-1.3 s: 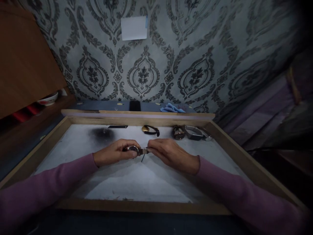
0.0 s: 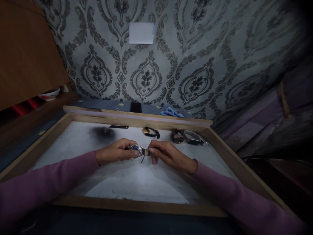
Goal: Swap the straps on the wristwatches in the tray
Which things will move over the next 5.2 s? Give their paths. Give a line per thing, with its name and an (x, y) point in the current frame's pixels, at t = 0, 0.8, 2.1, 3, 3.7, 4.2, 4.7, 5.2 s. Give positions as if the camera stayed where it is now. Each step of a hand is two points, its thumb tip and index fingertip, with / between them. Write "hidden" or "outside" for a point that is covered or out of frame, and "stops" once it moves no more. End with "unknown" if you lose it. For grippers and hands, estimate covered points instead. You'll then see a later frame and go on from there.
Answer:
short brown and beige strap half: (146, 152) (147, 153) (146, 154) (145, 160) stops
small thin metal pin tool: (146, 149) (147, 149) (148, 152) (144, 157) (143, 157) (143, 156) (144, 156) hidden
left hand: (142, 153)/(136, 157) (143, 154)/(137, 158) (143, 156)/(137, 159) (143, 159)/(140, 165) (143, 159)/(139, 164) (141, 163)/(138, 164) (140, 167)/(136, 163) (140, 164)/(137, 162)
right hand: (149, 149)/(153, 159) (148, 149)/(153, 159) (148, 151)/(156, 158) (144, 157)/(154, 163) (144, 156)/(150, 161) (143, 157)/(147, 167) (143, 155)/(152, 166) (144, 154)/(151, 165)

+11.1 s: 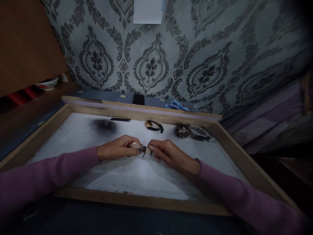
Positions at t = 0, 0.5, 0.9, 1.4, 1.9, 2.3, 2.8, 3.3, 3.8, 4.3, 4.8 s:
round metal-cased wristwatch: (136, 147) (134, 145) (135, 145) (135, 144) (136, 145) (139, 149) (140, 132) (142, 121) (131, 121) (131, 130) (130, 133)
short brown and beige strap half: (148, 151) (150, 147) (152, 147) (154, 145) (154, 145) hidden hidden hidden hidden hidden hidden
small thin metal pin tool: hidden hidden hidden hidden hidden hidden hidden hidden hidden (144, 128) (142, 135)
left hand: (141, 154)/(137, 154) (141, 152)/(138, 153) (141, 151)/(137, 152) (141, 151)/(137, 153) (141, 154)/(140, 152) (139, 161)/(139, 147) (134, 130)/(130, 121) (145, 127)/(146, 125) (139, 122)/(138, 126) (140, 135)/(137, 134) (139, 135)/(134, 137)
right hand: (148, 147)/(156, 159) (150, 144)/(158, 155) (155, 144)/(158, 150) (159, 143)/(158, 145) (158, 139)/(158, 142) (144, 148)/(147, 155) (139, 128)/(141, 136) (150, 117)/(147, 127) (152, 121)/(148, 130) (149, 127)/(149, 135) (144, 131)/(145, 139)

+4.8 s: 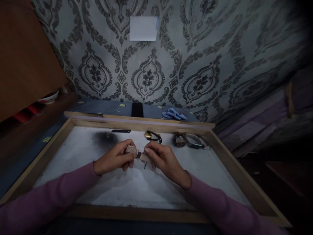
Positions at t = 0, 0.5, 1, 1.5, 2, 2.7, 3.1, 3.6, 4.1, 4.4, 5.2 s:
left hand: (140, 154)/(135, 155) (139, 157)/(137, 159) (138, 157)/(137, 158) (137, 155)/(135, 156) (138, 156)/(136, 158) (137, 156)/(136, 158) (133, 157)/(133, 158) stops
right hand: (144, 149)/(146, 156) (145, 151)/(146, 155) (144, 150)/(145, 157) (145, 151)/(146, 155) (143, 153)/(144, 158) (142, 157)/(143, 163) (140, 157)/(141, 163) stops

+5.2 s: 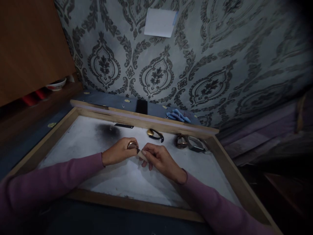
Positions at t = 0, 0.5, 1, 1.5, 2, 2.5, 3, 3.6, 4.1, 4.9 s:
round metal-cased wristwatch: (132, 146) (132, 146) (132, 147) (133, 146) (133, 146) (131, 144) (131, 143) (132, 146) (133, 149) (134, 152)
left hand: (136, 152)/(136, 152) (137, 152)/(136, 153) (140, 152)/(137, 154) (142, 149)/(138, 152) (140, 151)/(138, 153) (139, 150)/(137, 152) (142, 148)/(137, 150) (141, 151)/(135, 152) (138, 155)/(134, 156) (140, 159)/(134, 159)
right hand: (141, 152)/(142, 158) (141, 151)/(140, 156) (141, 152)/(143, 160) (142, 151)/(143, 159) (142, 151)/(144, 162) (141, 149)/(142, 159) (142, 149)/(141, 157) (144, 149)/(149, 161) (143, 152)/(148, 163) (144, 157)/(150, 164)

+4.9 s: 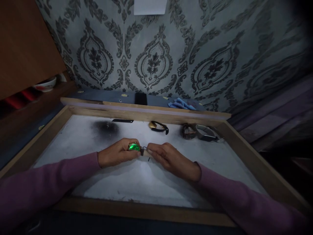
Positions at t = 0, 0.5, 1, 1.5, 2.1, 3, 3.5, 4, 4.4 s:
left hand: (142, 154)/(136, 155) (143, 157)/(138, 158) (143, 155)/(138, 157) (144, 153)/(138, 155) (144, 154)/(139, 155) (144, 154)/(140, 156) (144, 149)/(140, 155) (142, 136)/(139, 156) (145, 154)/(140, 157)

